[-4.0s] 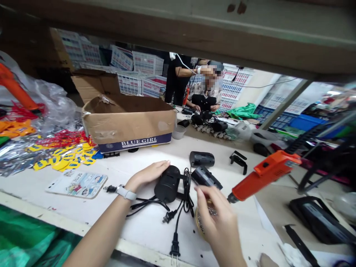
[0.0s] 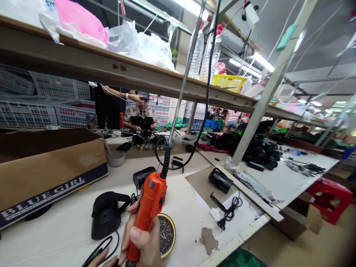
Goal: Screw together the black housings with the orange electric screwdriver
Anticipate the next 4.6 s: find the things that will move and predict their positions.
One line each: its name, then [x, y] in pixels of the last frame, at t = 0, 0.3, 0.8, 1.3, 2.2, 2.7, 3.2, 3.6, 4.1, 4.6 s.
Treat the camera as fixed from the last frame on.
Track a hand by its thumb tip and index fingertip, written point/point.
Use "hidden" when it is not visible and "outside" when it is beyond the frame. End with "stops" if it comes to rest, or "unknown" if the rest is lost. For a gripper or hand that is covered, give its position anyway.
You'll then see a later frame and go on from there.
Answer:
orange electric screwdriver: [147, 211] [159, 207] [164, 204] [162, 171] [163, 174] [157, 175] [128, 157] [114, 159] [136, 157] [166, 161]
black housing with bracket and cord: [107, 214] [107, 214] [107, 211] [109, 208] [108, 210] [106, 211] [101, 212] [101, 212] [101, 216] [53, 214]
right hand: [133, 228]/[129, 211] [148, 221]/[143, 207] [153, 215]/[149, 202] [151, 180]/[154, 174] [139, 181]/[145, 173] [136, 180]/[141, 175] [112, 169]/[118, 167] [101, 172]/[106, 169] [124, 164]/[130, 162] [161, 169]/[174, 160]

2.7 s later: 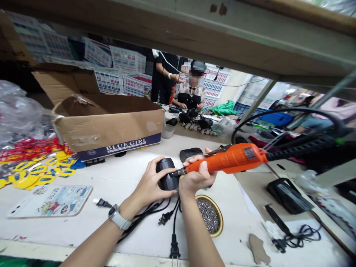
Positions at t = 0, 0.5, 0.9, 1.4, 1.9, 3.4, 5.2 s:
orange electric screwdriver: [224, 162] [190, 133] [177, 131] [197, 135] [227, 149] [248, 152] [248, 152]
black housing with bracket and cord: [167, 174] [163, 173] [162, 173] [163, 177] [150, 166] hidden hidden
left hand: [173, 190]/[176, 170] [169, 186]/[169, 163] [167, 183]/[167, 164] [166, 179]/[161, 159] [156, 171]/[137, 152] unknown
right hand: [202, 160]/[206, 155] [177, 140]/[179, 139] [167, 140]/[168, 138] [189, 138]/[190, 138] [224, 156]/[236, 150] [117, 238]/[117, 215] [279, 176]/[249, 175]

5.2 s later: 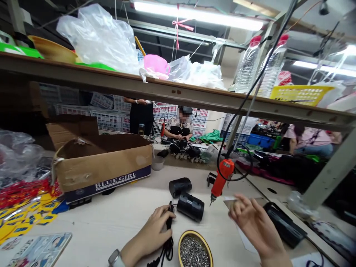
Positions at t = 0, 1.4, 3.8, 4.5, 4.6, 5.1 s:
black cylindrical housing with cord: [191, 206] [161, 209] [113, 225] [126, 222] [128, 226] [138, 250]
black U-shaped bracket: [211, 179] [211, 179] [232, 201] [184, 221] [171, 226] [148, 245]
left hand: [168, 233]/[176, 220] [150, 218]/[166, 201] [107, 207]/[119, 208] [119, 209]/[134, 208] [122, 212]/[135, 214] outside/[127, 218]
right hand: [249, 198]/[228, 201] [214, 190]/[217, 193] [233, 185]/[233, 189] unknown

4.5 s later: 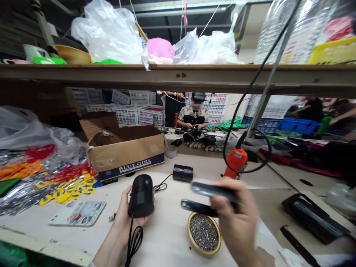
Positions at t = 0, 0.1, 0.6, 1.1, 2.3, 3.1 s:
black cylindrical housing with cord: [142, 196] [143, 199] [152, 218] [152, 221] [151, 223] [150, 224]
black U-shaped bracket: [189, 198] [175, 201] [160, 215] [155, 214] [157, 217] [159, 217]
left hand: [136, 187]/[149, 187] [138, 189]/[149, 191] [159, 234]/[143, 194] [158, 233]/[143, 201] [154, 240]/[147, 207] [150, 234]/[148, 211]

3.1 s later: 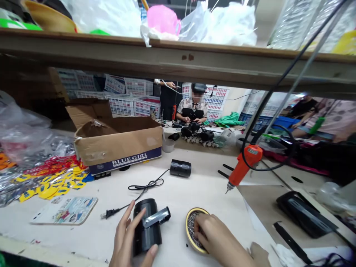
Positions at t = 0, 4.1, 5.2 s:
orange electric screwdriver: [244, 165] [244, 212] [189, 186]
right hand: [203, 229]/[198, 234] [225, 212]/[231, 206] [165, 187]/[166, 183]

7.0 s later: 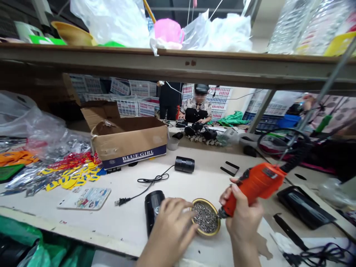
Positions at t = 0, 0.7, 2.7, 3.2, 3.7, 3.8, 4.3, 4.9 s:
orange electric screwdriver: [251, 188] [264, 199] [247, 211] [264, 209] [256, 204] [255, 202] [244, 195] [220, 187]
black cylindrical housing with cord: [154, 211] [154, 211] [154, 211] [142, 206] [135, 203] [134, 202] [156, 215] [164, 220]
black U-shaped bracket: [159, 210] [159, 210] [159, 210] [144, 205] [126, 200] [122, 198] [148, 207] [156, 209]
left hand: [193, 222]/[195, 213] [203, 218]/[208, 222] unknown
right hand: [230, 182]/[233, 180] [246, 191]/[245, 188] [239, 215]/[221, 201] [247, 204]/[237, 197] [237, 199]/[231, 193] [235, 200]/[230, 194] [223, 196]/[219, 189] [193, 191]/[191, 184]

